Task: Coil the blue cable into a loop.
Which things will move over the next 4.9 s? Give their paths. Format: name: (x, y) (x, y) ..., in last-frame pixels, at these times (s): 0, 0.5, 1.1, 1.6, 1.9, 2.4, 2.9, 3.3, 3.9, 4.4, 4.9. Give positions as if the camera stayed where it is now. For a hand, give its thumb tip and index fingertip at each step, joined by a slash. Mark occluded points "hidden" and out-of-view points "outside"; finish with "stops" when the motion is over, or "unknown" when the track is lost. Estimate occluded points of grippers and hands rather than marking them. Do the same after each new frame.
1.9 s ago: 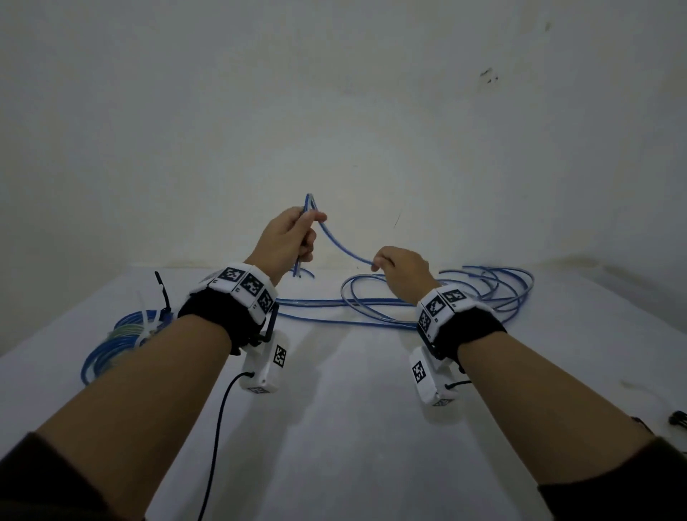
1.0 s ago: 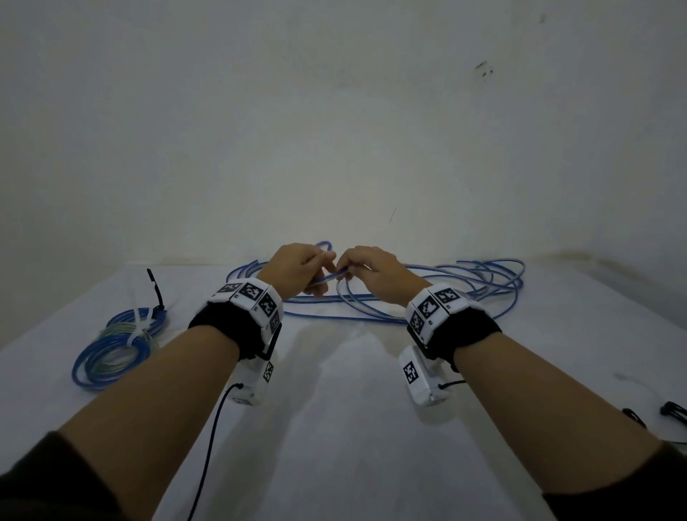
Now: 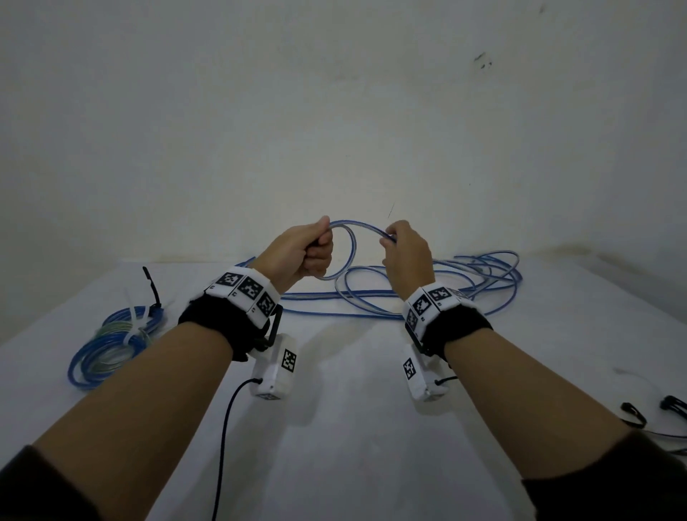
blue cable: (352, 227) (335, 212) (338, 241) (319, 274) (327, 273) (330, 267) (319, 236) (324, 241) (309, 222) (295, 227) (286, 212)
left hand: (327, 217)/(320, 241) (309, 207)/(316, 220) (320, 208)/(331, 217) (310, 238)/(310, 252) (314, 242)/(318, 259) (330, 243)/(324, 273) (295, 216)/(305, 237) (303, 236)/(321, 248) (275, 210)/(284, 224) (257, 212)/(262, 229) (251, 205)/(259, 209)
right hand: (386, 236)/(387, 234) (390, 231)/(384, 225) (359, 249)/(349, 261) (351, 268)/(346, 263) (356, 257)/(351, 258) (351, 247)/(351, 258) (383, 253)/(381, 252) (396, 235)/(395, 238) (365, 236)/(367, 236) (373, 231)/(382, 231) (369, 256)/(364, 254)

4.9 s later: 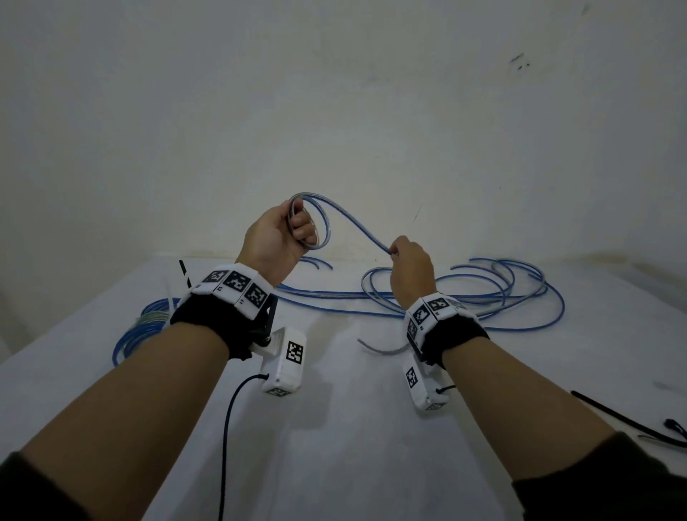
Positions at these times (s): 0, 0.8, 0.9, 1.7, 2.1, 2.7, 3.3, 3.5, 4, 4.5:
blue cable: (321, 212) (322, 233) (326, 243) (345, 270) (340, 267) (336, 251) (340, 243) (342, 244) (346, 257) (365, 278)
left hand: (290, 203)/(299, 207) (332, 240)/(335, 255) (336, 250)/(335, 265) (339, 253)/(346, 277) (326, 246)/(332, 268) (314, 227)/(325, 242) (312, 219)/(329, 232) (336, 220)/(340, 233) (341, 230)/(350, 241) (363, 234)/(361, 265)
right hand: (400, 257)/(394, 255) (365, 281)/(350, 263) (362, 280)/(360, 272) (359, 264)/(357, 261) (385, 269)/(388, 272) (395, 267)/(397, 260) (368, 277)/(368, 275) (357, 281)/(358, 283) (372, 265)/(366, 260) (370, 256)/(364, 243)

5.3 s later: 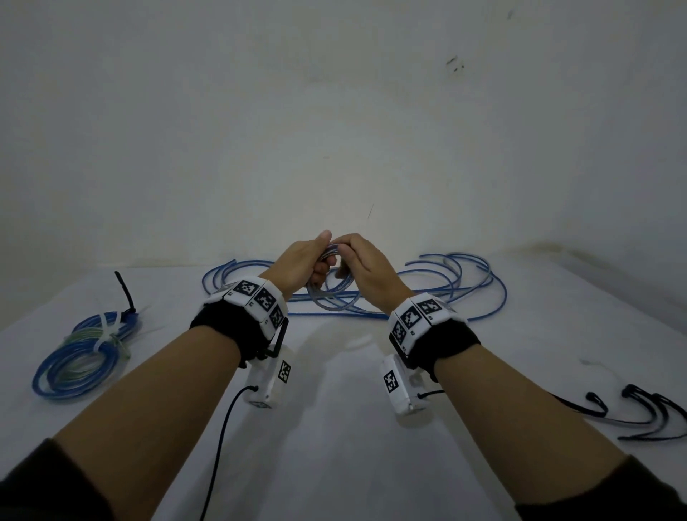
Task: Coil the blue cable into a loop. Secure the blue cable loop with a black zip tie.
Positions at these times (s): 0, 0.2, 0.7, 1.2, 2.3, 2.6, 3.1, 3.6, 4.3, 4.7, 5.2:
blue cable: (333, 279) (357, 282) (475, 283) (562, 330) (480, 292) (413, 275) (336, 252) (326, 249) (329, 266) (329, 269) (336, 270)
black zip tie: (585, 410) (585, 410) (585, 410) (585, 410) (538, 343) (495, 261) (379, 235) (356, 235) (353, 236) (356, 237) (357, 250)
left hand: (330, 229)/(334, 261) (354, 226)/(362, 258) (469, 247)/(476, 269) (556, 292)/(560, 315) (465, 255)/(471, 279) (394, 242)/(403, 264) (315, 226)/(325, 243) (311, 224)/(320, 240) (320, 236)/(327, 257) (323, 240)/(327, 257) (326, 244)/(334, 246)
right hand: (342, 244)/(334, 248) (367, 239)/(362, 252) (489, 249)/(482, 264) (621, 370)/(606, 367) (554, 347)/(555, 360) (493, 265)/(483, 270) (379, 237)/(370, 243) (356, 238)/(349, 242) (348, 240)/(342, 239) (358, 237)/(345, 243) (360, 237)/(359, 235)

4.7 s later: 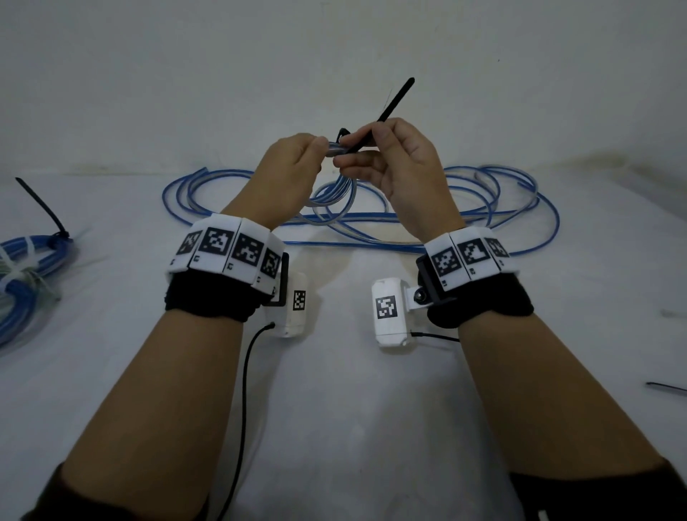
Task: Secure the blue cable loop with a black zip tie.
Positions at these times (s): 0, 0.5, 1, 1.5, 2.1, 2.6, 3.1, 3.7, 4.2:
blue cable: (331, 180) (340, 182) (334, 184) (326, 180) (319, 192) (315, 197) (314, 199) (315, 203) (332, 221)
black zip tie: (376, 127) (374, 151) (369, 145) (352, 170) (344, 177) (340, 183) (337, 187) (336, 196) (354, 173)
left hand: (321, 133)/(327, 161) (325, 140)/(338, 145) (319, 135)/(325, 134) (318, 132)/(323, 127) (313, 140)/(320, 134) (312, 143)/(322, 134) (316, 149)/(320, 146) (323, 158)/(330, 157) (338, 167)/(349, 172)
right hand: (377, 128)/(357, 138) (380, 129)/(378, 125) (380, 113)/(369, 136) (363, 141)/(364, 138) (349, 140)/(354, 143) (348, 150)/(352, 155) (344, 152)/(346, 159) (340, 151)/(343, 155) (362, 132)/(362, 145)

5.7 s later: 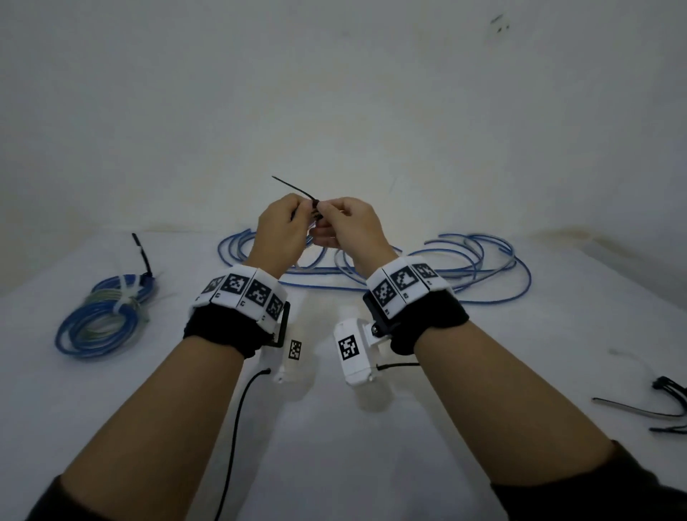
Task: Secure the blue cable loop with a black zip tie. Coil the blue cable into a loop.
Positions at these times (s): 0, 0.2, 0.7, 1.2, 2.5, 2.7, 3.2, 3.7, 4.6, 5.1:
blue cable: (312, 234) (272, 239) (109, 270) (63, 334) (70, 340) stops
black zip tie: (307, 197) (274, 198) (142, 228) (100, 292) (99, 308) stops
blue cable: (349, 289) (349, 289) (349, 289) (349, 289) (349, 289) (368, 281) (362, 238) (357, 190) (340, 192) (328, 173)
left hand: (304, 199)/(312, 210) (265, 209)/(285, 208) (103, 236)/(116, 238) (67, 300)/(55, 319) (332, 259)/(331, 259) (337, 276)/(336, 271) (310, 242)/(312, 251) (291, 234)/(290, 246) (324, 207)/(334, 231) (297, 205)/(310, 215)
right hand: (321, 206)/(317, 212) (279, 213)/(284, 210) (146, 245)/(147, 245) (94, 321)/(99, 319) (377, 302)/(372, 293) (388, 295)/(382, 292) (390, 250)/(391, 245) (404, 206)/(394, 213) (356, 195)/(349, 197) (371, 213)/(359, 207)

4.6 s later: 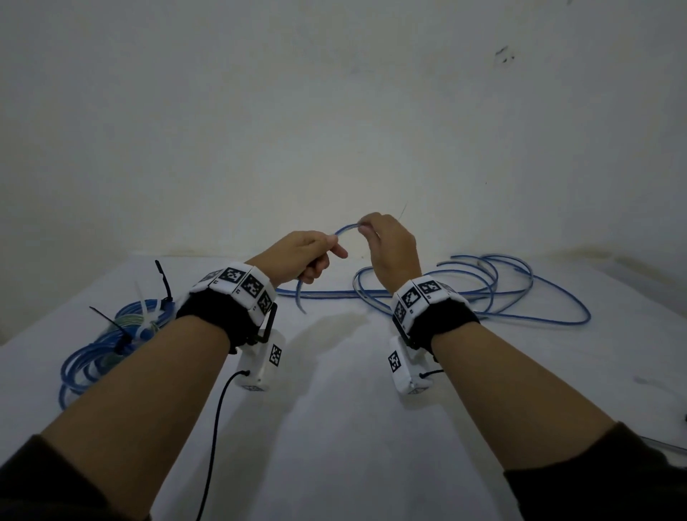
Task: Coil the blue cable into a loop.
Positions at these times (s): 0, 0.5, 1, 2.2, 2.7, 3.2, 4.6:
blue cable: (349, 227) (339, 208) (320, 272) (338, 259) (342, 241) (340, 229) (309, 224)
left hand: (334, 235)/(344, 257) (309, 234)/(321, 243) (310, 217)/(321, 224) (323, 251)/(314, 281) (308, 233)/(316, 255) (314, 235)/(330, 259) (276, 212)/(281, 218)
right hand: (365, 222)/(359, 224) (381, 239)/(369, 233) (336, 274)/(318, 267) (345, 257)/(353, 272) (375, 251)/(379, 252) (374, 242)/(375, 255) (348, 260)/(351, 262)

